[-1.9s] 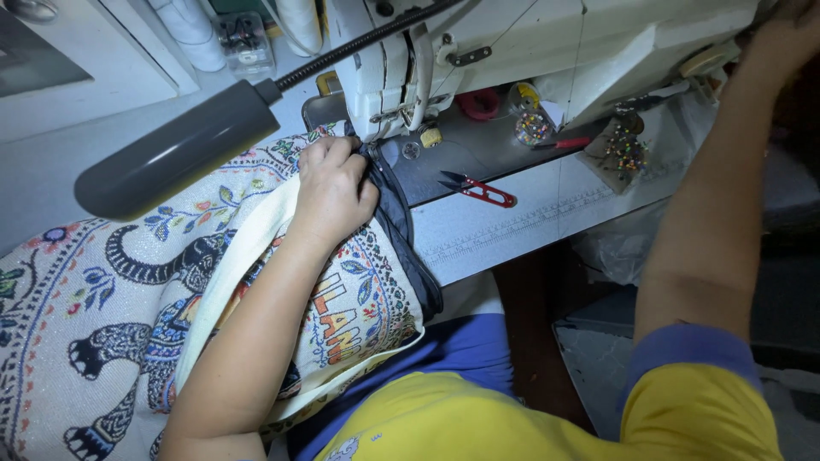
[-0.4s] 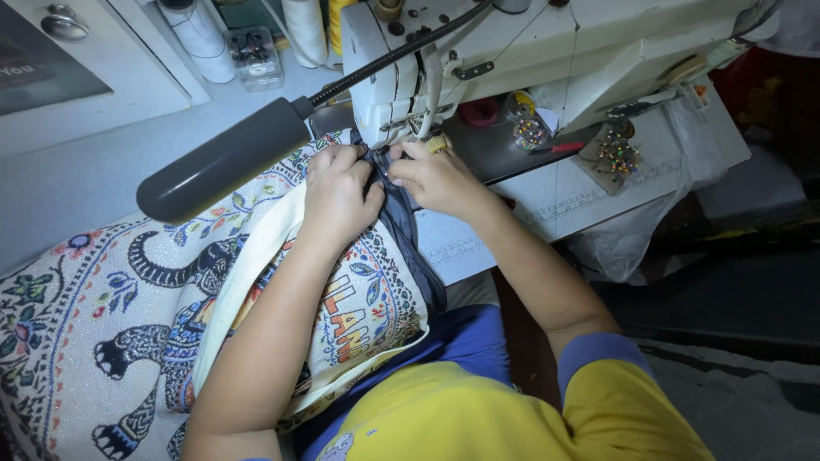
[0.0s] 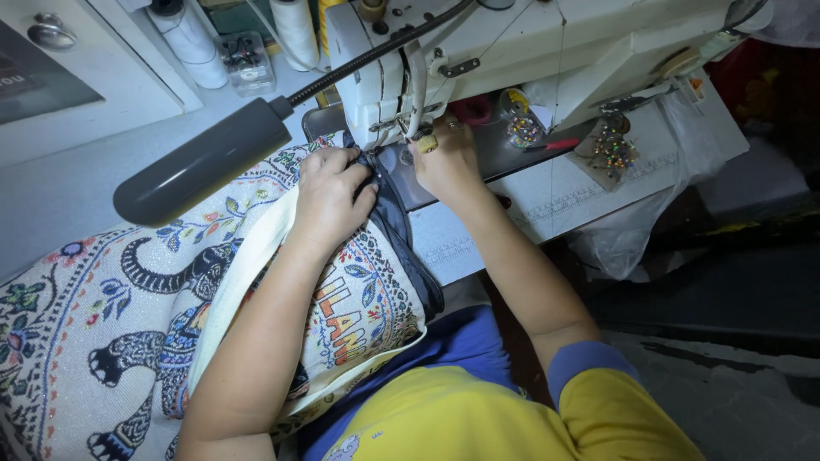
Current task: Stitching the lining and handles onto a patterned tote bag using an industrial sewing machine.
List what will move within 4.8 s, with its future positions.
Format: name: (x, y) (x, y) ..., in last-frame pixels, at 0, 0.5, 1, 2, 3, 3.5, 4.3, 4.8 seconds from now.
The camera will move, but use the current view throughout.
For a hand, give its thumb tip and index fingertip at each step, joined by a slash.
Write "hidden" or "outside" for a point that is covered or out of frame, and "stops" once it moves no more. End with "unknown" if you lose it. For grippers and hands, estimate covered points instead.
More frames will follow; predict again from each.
right hand: (412, 148)/(413, 146) (384, 171)/(387, 176) (391, 180)/(392, 173) (679, 154)/(671, 132) (617, 117)/(615, 105) (613, 119)/(628, 92) (415, 196)/(395, 193) (413, 196)/(392, 188)

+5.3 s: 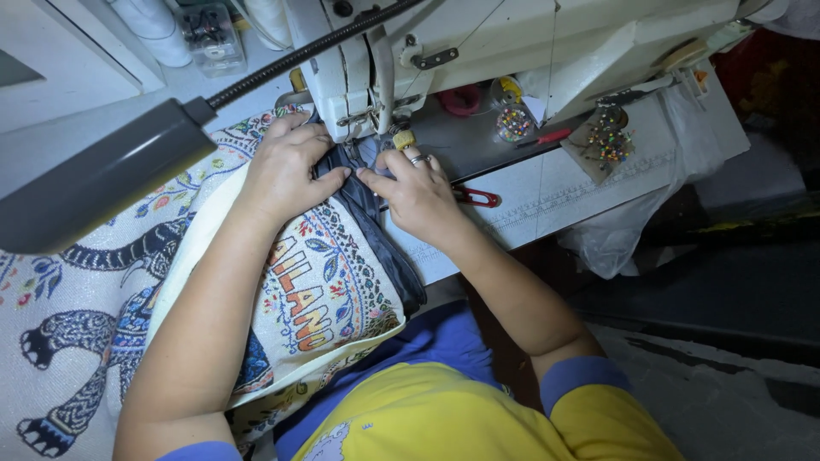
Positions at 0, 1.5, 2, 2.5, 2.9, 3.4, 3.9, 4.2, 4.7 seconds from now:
elephant-patterned tote bag with dark lining: (199, 288) (202, 306) (189, 321) (152, 334) (147, 317) (147, 321) (142, 312) (134, 315) (139, 310)
left hand: (346, 173)/(333, 149) (307, 165)/(290, 127) (4, 389)/outside unknown
right hand: (389, 186)/(366, 177) (395, 191)/(381, 181) (415, 331)/(425, 323) (267, 455)/(228, 390) outside/(293, 401) (402, 272)/(394, 255) (320, 366)/(292, 352) (354, 248)/(330, 218) (304, 222)/(290, 206)

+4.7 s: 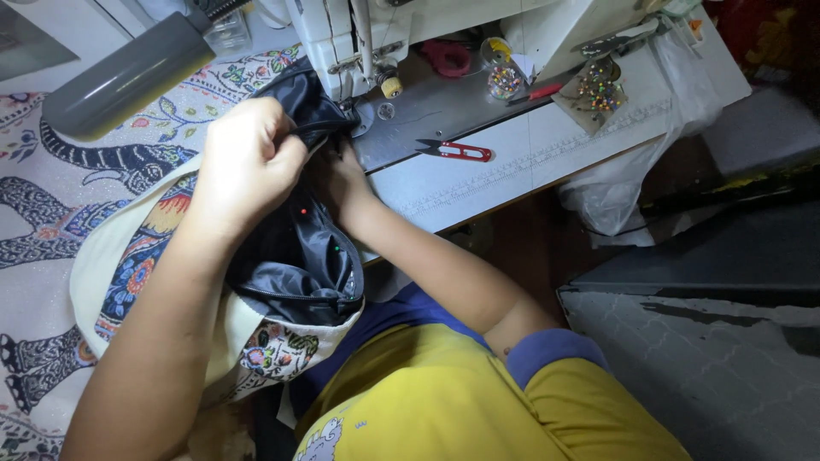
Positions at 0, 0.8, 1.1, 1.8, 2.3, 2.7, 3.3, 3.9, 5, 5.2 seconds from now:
elephant-patterned tote bag with dark lining: (167, 250) (180, 244) (176, 246) (181, 260) (191, 251) (190, 250) (191, 251) (186, 223) (199, 206) (199, 205)
left hand: (289, 139)/(283, 144) (286, 154)/(274, 165) (252, 126)/(243, 137) (345, 211)/(341, 186) (346, 214)/(341, 194) (346, 201)/(353, 190) (360, 203)/(361, 191) (351, 181)/(355, 177) (343, 161)/(344, 166) (302, 140)/(305, 148)
right hand: (312, 182)/(299, 168) (354, 211)/(351, 205) (373, 149)/(374, 149) (396, 137)/(389, 132) (423, 165)/(419, 159) (425, 163)/(420, 158) (426, 166)/(422, 158) (435, 149)/(431, 136) (587, 44)/(580, 30) (528, 78)/(519, 64)

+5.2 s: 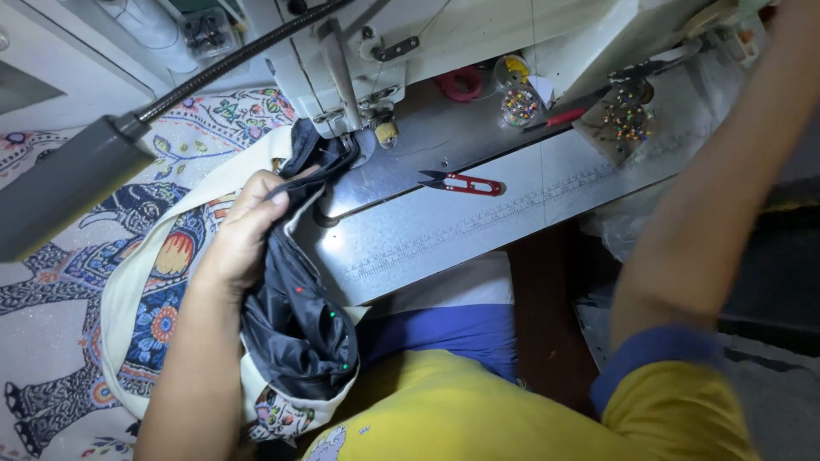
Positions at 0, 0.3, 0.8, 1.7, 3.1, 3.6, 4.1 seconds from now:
elephant-patterned tote bag with dark lining: (173, 275) (170, 273) (179, 283) (179, 281) (161, 297) (156, 297) (152, 304)
left hand: (285, 195)/(290, 201) (265, 188)/(267, 195) (304, 199)/(304, 212) (307, 203)/(306, 211) (321, 151)/(295, 88) (321, 153)/(303, 130) (296, 170)/(285, 168)
right hand: (529, 146)/(519, 128) (385, 193)/(377, 190) (348, 172)/(335, 163) (347, 164)/(354, 177) (390, 181)/(379, 162) outside outside

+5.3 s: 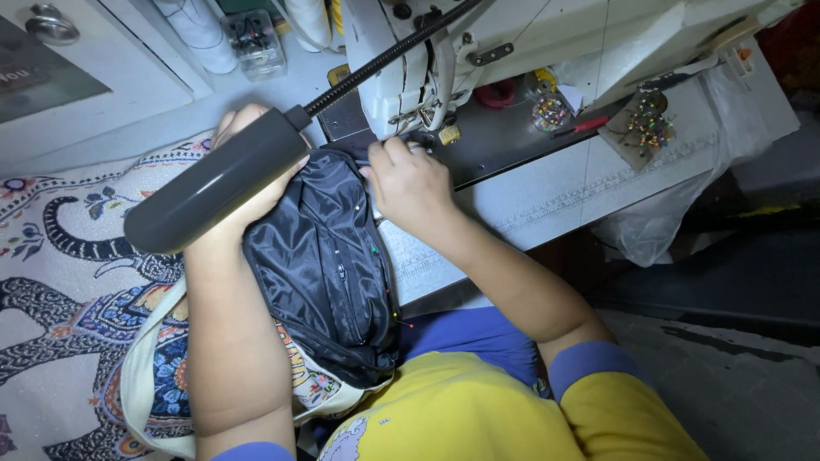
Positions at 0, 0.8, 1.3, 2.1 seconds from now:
elephant-patterned tote bag with dark lining: (199, 307) (171, 320) (221, 332) (196, 326)
red thread snips: (416, 149) (493, 169) stops
left hand: (292, 153)/(291, 146) (244, 111)/(247, 107) (185, 180)/(191, 187) (263, 220)/(262, 206)
right hand: (366, 169)/(376, 151) (359, 307)/(362, 255) (429, 243)/(415, 241) (327, 239)/(336, 227)

